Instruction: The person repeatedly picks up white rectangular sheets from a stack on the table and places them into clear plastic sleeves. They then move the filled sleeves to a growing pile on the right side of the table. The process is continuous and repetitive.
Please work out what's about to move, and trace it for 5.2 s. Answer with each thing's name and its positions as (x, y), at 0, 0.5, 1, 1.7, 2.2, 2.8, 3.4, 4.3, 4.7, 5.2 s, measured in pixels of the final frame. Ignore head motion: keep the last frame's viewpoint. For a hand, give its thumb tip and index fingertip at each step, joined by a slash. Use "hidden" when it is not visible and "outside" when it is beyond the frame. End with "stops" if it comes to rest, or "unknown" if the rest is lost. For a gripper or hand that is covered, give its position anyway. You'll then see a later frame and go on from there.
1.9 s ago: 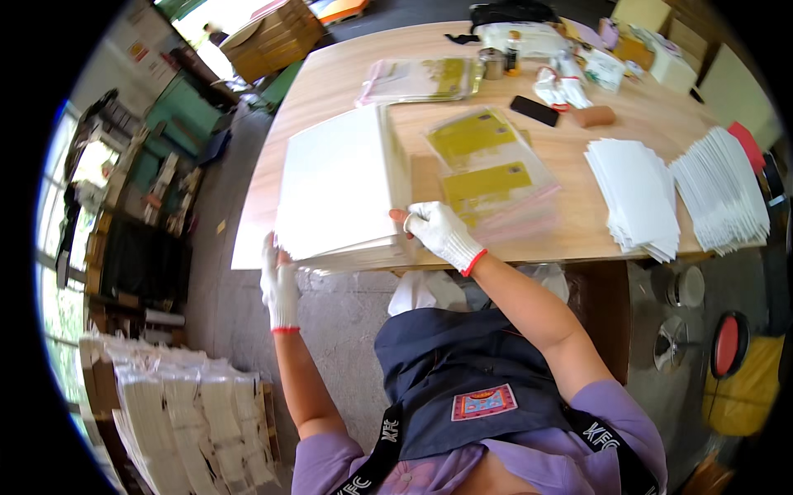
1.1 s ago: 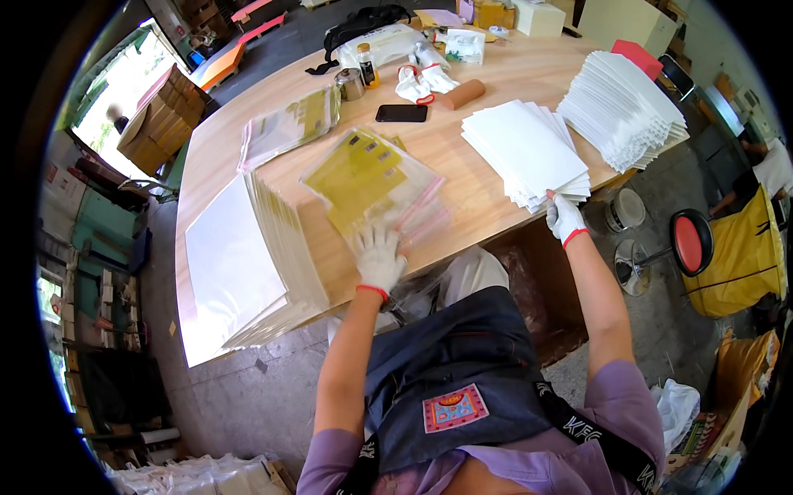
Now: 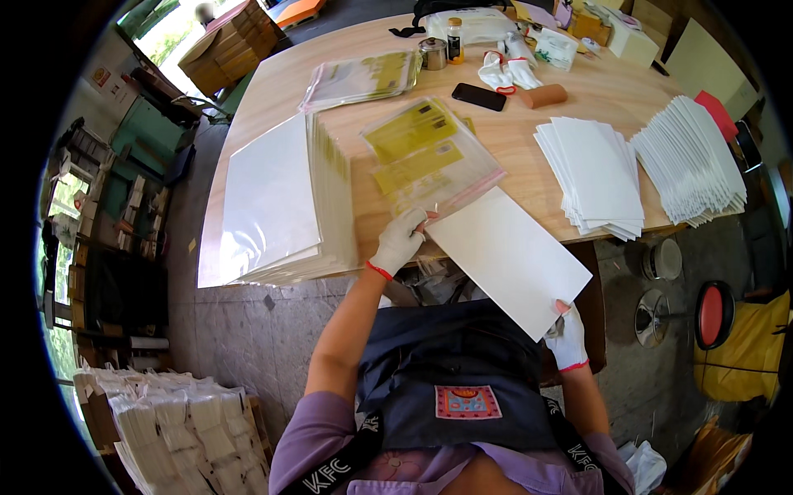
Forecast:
white rectangular sheet: (508, 260) (491, 264) (450, 211) (437, 209) (437, 213) (432, 206) (254, 194) (271, 201) stops
clear plastic sleeve with yellow print: (431, 158) (433, 164) (450, 216) (437, 214) (437, 216) (432, 206) (255, 193) (271, 201) stops
white rectangular sheet: (598, 170) (598, 170) (598, 170) (598, 170) (598, 170) (598, 170) (598, 170) (602, 172) (581, 205) (503, 289)
clear plastic sleeve with yellow print: hidden hidden hidden hidden hidden hidden (411, 161) (433, 158) stops
left hand: (419, 233)/(424, 226) (450, 238)/(430, 221) (470, 284)/(473, 280) (416, 289)/(424, 289) (416, 295)/(417, 288) (405, 264)/(403, 252) (208, 272)/(205, 248) (442, 225)/(438, 201) (420, 238)/(426, 225) (424, 231)/(433, 219)
right hand: (558, 302)/(553, 288) (542, 312)/(532, 312) (492, 268)/(480, 261) (445, 291)/(447, 287) (558, 327)/(564, 320) (506, 230)/(515, 230) (337, 226)/(344, 239) (593, 221)/(598, 216) (607, 252)/(598, 258) (580, 284)/(572, 275)

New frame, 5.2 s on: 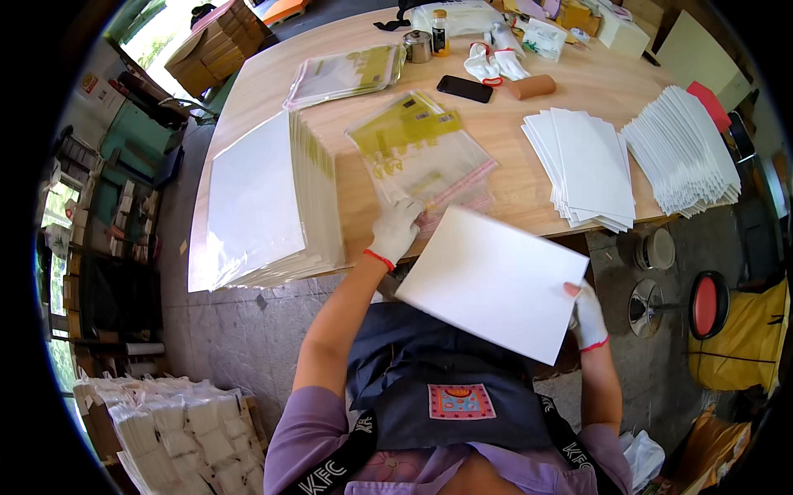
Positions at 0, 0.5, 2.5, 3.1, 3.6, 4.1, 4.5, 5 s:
white rectangular sheet: (493, 283) (498, 258) (436, 203) (427, 216) (353, 190) (252, 202) stops
clear plastic sleeve with yellow print: (420, 153) (418, 153) (434, 206) (426, 216) (350, 190) (252, 202) stops
white rectangular sheet: (593, 163) (593, 163) (593, 163) (593, 163) (593, 163) (593, 163) (591, 164) (578, 180)
left hand: (412, 226)/(420, 214) (408, 227)/(420, 213) (407, 283)/(406, 282) (400, 280)/(395, 274) (309, 291)/(300, 271) (231, 288)/(218, 281) (383, 293)/(383, 277) (429, 235)/(430, 214)
right hand: (571, 277)/(563, 267) (558, 284)/(550, 280) (584, 301)/(587, 302) (491, 254)/(502, 252) (432, 248)/(435, 261) (370, 220)/(368, 224) (576, 210)/(586, 202) (570, 246)/(578, 251)

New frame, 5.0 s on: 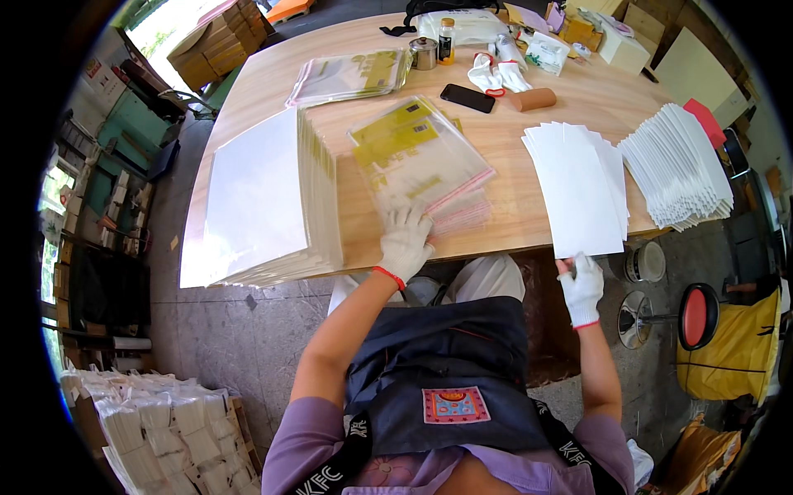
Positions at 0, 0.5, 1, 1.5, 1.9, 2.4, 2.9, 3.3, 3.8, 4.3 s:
white rectangular sheet: (577, 192) (561, 215) (492, 268) (481, 264) (468, 260) (430, 210) (429, 215) (431, 218) (426, 220) (272, 165)
clear plastic sleeve with yellow print: (419, 156) (421, 157) (424, 160) (422, 158) (432, 187) (431, 214) (430, 217) (431, 220) (426, 220) (274, 164)
left hand: (428, 240)/(430, 220) (402, 236)/(408, 221) (396, 236)/(401, 225) (407, 242)/(401, 218) (471, 282)/(472, 263) (418, 285)/(425, 286) (406, 288)/(413, 291) (399, 296)/(399, 290) (393, 278)/(389, 270) (220, 273)/(217, 251)
right hand: (566, 256)/(574, 261) (605, 259)/(603, 249) (552, 296)/(544, 283) (537, 302)/(529, 290) (515, 299)/(508, 297) (437, 290)/(435, 281) (483, 282)/(483, 281) (547, 327)/(551, 322) (498, 257)/(502, 259) (370, 212)/(367, 224)

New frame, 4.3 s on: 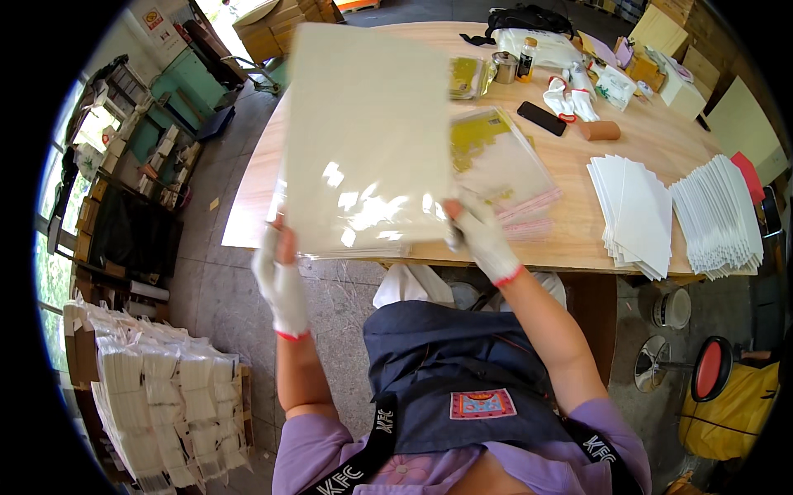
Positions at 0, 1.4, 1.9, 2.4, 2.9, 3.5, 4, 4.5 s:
white rectangular sheet: (368, 139) (337, 165) stops
clear plastic sleeve with yellow print: (368, 139) (337, 165) stops
white rectangular sheet: (642, 213) (621, 230) (575, 267) (548, 281) (541, 280) (500, 213) (499, 209) (498, 222)
clear plastic sleeve with yellow print: (501, 161) (511, 170) (498, 168) (504, 170) (503, 181) (501, 216) (499, 212) (499, 224)
left hand: (291, 233)/(289, 212) (485, 253)/(491, 238) (471, 234)/(480, 224) (473, 233)/(485, 226) (500, 238)/(496, 222) (490, 289)/(494, 286) (452, 280)/(458, 277) (452, 293)/(452, 290)
right hand: (451, 206)/(444, 217) (621, 289)/(608, 297) (627, 302)/(619, 294) (595, 326)/(587, 315) (578, 333)/(565, 334) (517, 284)/(508, 276) (469, 284)/(477, 279) (594, 351)/(595, 352)

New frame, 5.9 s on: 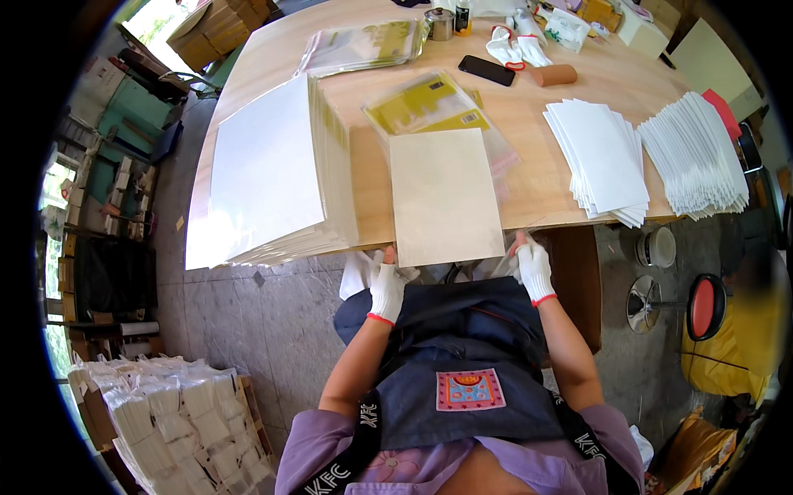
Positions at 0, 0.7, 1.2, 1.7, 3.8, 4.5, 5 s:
white rectangular sheet: (446, 197) (264, 167) stops
clear plastic sleeve with yellow print: (446, 197) (264, 167) stops
white rectangular sheet: (607, 157) (607, 157) (609, 160) (597, 192) (447, 178) (447, 191) (442, 191)
clear plastic sleeve with yellow print: hidden (437, 135) (437, 135) (445, 132) (446, 182) (446, 194) (443, 191)
left hand: (402, 250)/(398, 246) (211, 255)/(197, 236) (439, 275)/(441, 248) (441, 209)/(443, 191) (430, 264)/(439, 260) (407, 272)/(407, 272) (412, 257)/(404, 256)
right hand: (519, 237)/(516, 250) (335, 199)/(342, 206) (612, 208)/(608, 216) (617, 238)/(614, 235) (454, 262)/(452, 256) (578, 304)/(582, 301) (504, 240)/(513, 235)

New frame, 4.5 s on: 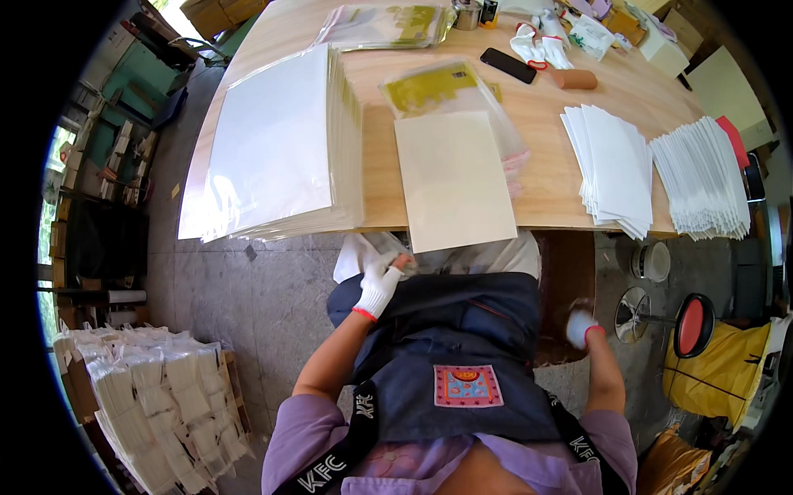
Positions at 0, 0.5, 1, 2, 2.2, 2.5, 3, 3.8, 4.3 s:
white rectangular sheet: (455, 181) (452, 180) (425, 160) (268, 140) stops
clear plastic sleeve with yellow print: (455, 183) (451, 180) (426, 160) (268, 140) stops
white rectangular sheet: (618, 165) (618, 165) (618, 165) (622, 170) (620, 166) (609, 180) (599, 187) (514, 238) (506, 243)
clear plastic sleeve with yellow print: hidden hidden hidden (455, 123) (451, 121) (448, 124) (448, 124) (451, 125) (444, 136)
left hand: (406, 260)/(406, 259) (412, 245)/(404, 242) (380, 256)/(371, 232) (374, 257)/(380, 249) (443, 206)/(447, 186) (443, 211)/(449, 189) (428, 193)/(439, 182) (421, 198)/(442, 185) (459, 207)/(455, 192)
right hand: (571, 307)/(575, 304) (507, 236)/(516, 231) (485, 226)/(477, 233) (598, 211)/(607, 204) (598, 207)/(605, 205) (587, 242)/(598, 243) (625, 236)/(624, 228) (558, 286)/(549, 271) (553, 294)/(543, 280)

